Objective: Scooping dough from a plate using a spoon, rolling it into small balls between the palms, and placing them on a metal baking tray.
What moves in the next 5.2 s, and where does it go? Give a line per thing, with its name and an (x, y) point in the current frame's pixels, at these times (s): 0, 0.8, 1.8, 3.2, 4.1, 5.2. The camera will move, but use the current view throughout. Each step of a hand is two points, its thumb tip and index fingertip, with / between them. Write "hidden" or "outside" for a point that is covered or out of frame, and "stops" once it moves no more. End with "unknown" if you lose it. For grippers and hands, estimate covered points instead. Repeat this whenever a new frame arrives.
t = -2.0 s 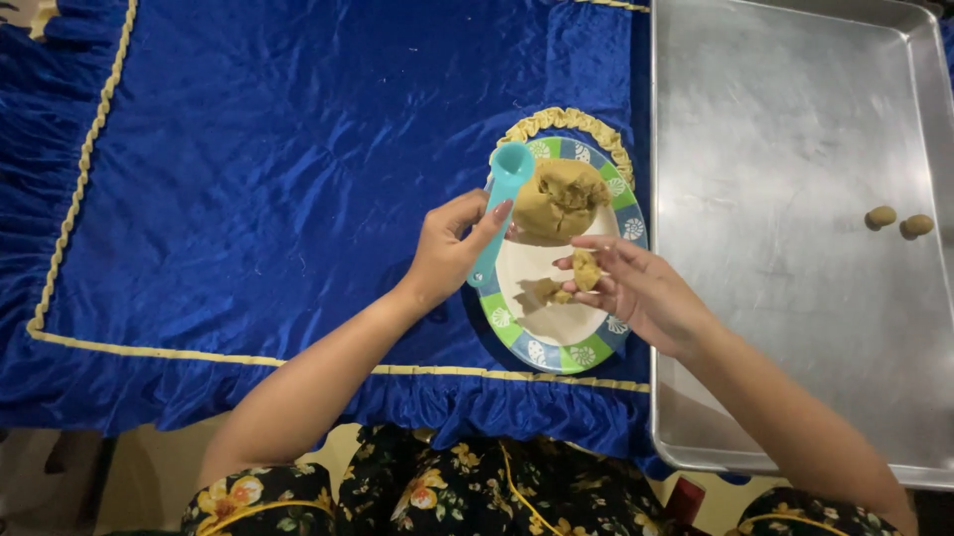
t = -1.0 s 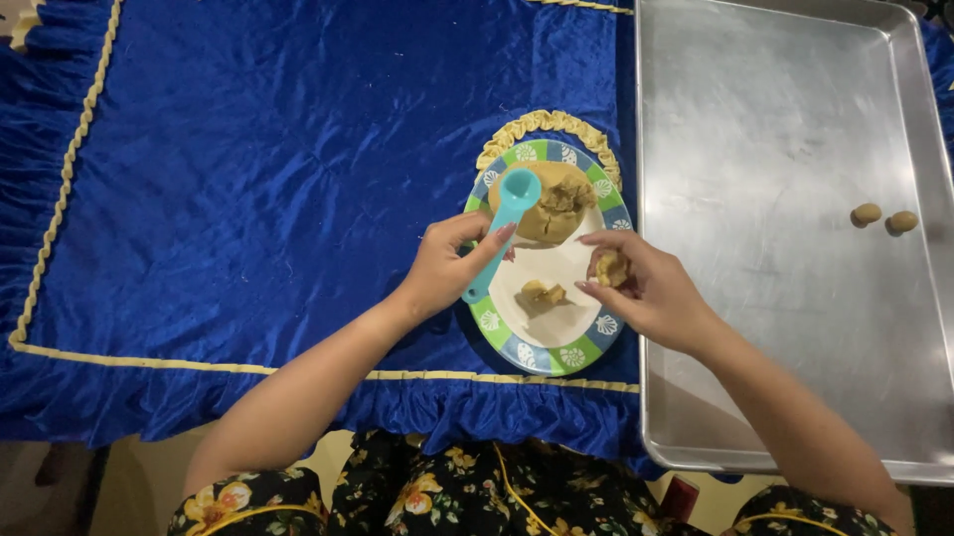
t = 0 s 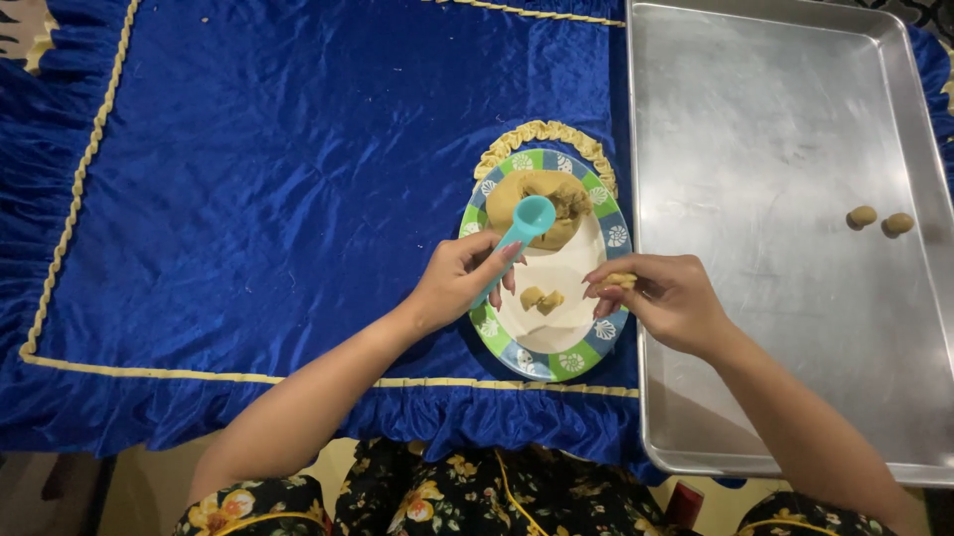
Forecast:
turquoise plastic measuring spoon: (514, 241) (515, 242) (519, 243) (536, 271) (553, 304) (555, 308)
small piece of tan dough: (620, 281) (616, 271) (618, 265) (603, 282) (584, 293) (586, 295)
left hand: (514, 248)/(522, 264) (516, 251)/(521, 268) (519, 254)/(522, 269) (536, 279)/(532, 296) (551, 312)/(552, 327) (548, 314)/(554, 326)
right hand: (601, 289)/(588, 277) (605, 273)/(585, 252) (605, 272)/(594, 255) (595, 294)/(583, 260) (580, 301)/(565, 253) (573, 301)/(557, 291)

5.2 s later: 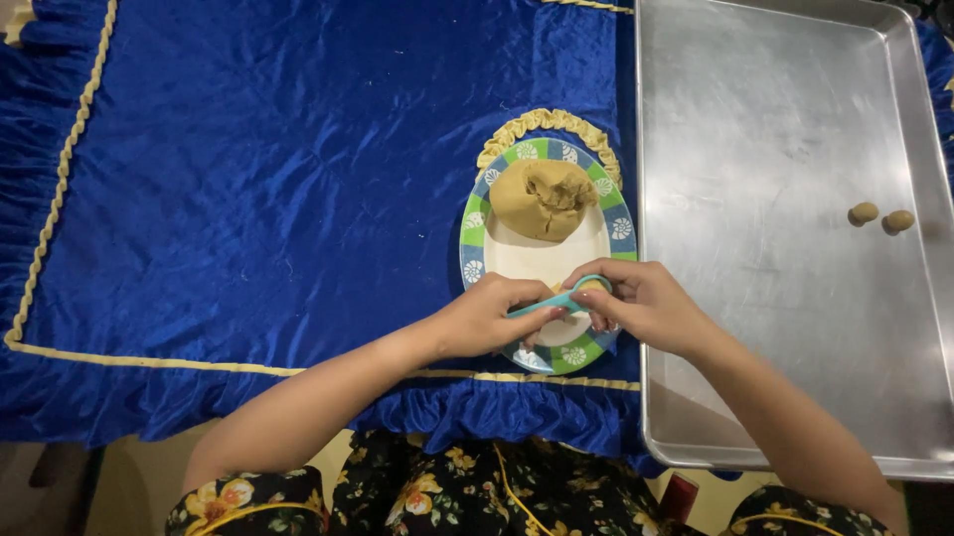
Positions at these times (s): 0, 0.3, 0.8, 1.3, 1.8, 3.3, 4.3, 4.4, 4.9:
turquoise plastic measuring spoon: (560, 301) (561, 302) (558, 297) (556, 293) (560, 294) (556, 289) (556, 293) (558, 293) (547, 267)
small piece of tan dough: (592, 289) (592, 290) (588, 281) (586, 283) (591, 282) (588, 276) (589, 281) (591, 284) (623, 264)
left hand: (553, 307)/(559, 319) (557, 309)/(560, 323) (556, 302)/(558, 312) (555, 300)/(554, 314) (555, 304)/(558, 317) (552, 296)/(552, 310) (555, 299)/(556, 311) (557, 301)/(557, 314) (544, 278)/(546, 287)
right hand: (579, 295)/(562, 283) (576, 299)/(562, 286) (579, 280)/(563, 277) (575, 275)/(567, 260) (630, 234)/(571, 256) (583, 295)/(576, 250) (582, 297)/(576, 267) (583, 294)/(576, 273) (631, 252)/(607, 241)

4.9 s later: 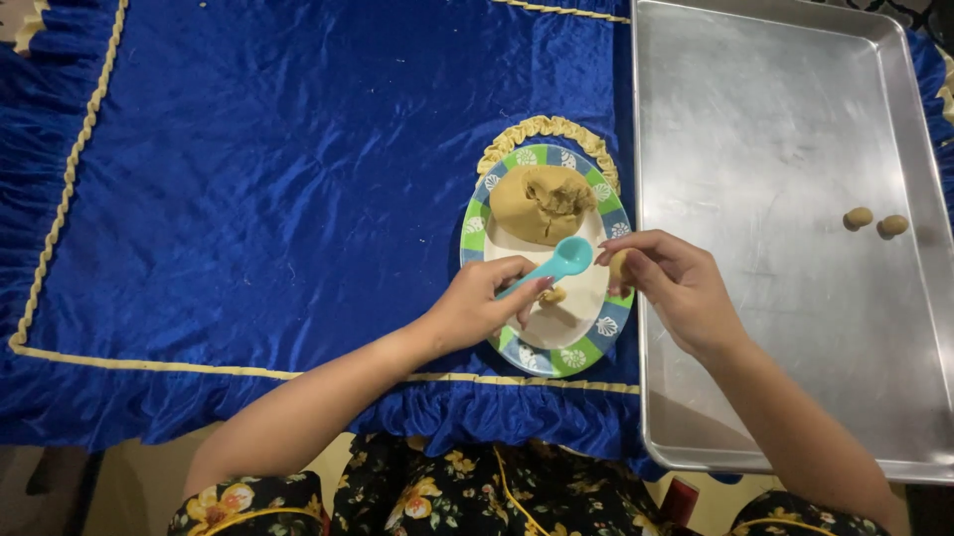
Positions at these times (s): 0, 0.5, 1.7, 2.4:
turquoise plastic measuring spoon: (546, 271) (543, 266) (545, 270) (521, 233)
left hand: (543, 282)/(545, 291) (540, 278)/(543, 289) (539, 281)/(543, 289) (518, 245)/(523, 252)
right hand: (628, 256)/(604, 245) (626, 263)/(601, 234) (635, 268)/(603, 256) (621, 269)/(598, 275)

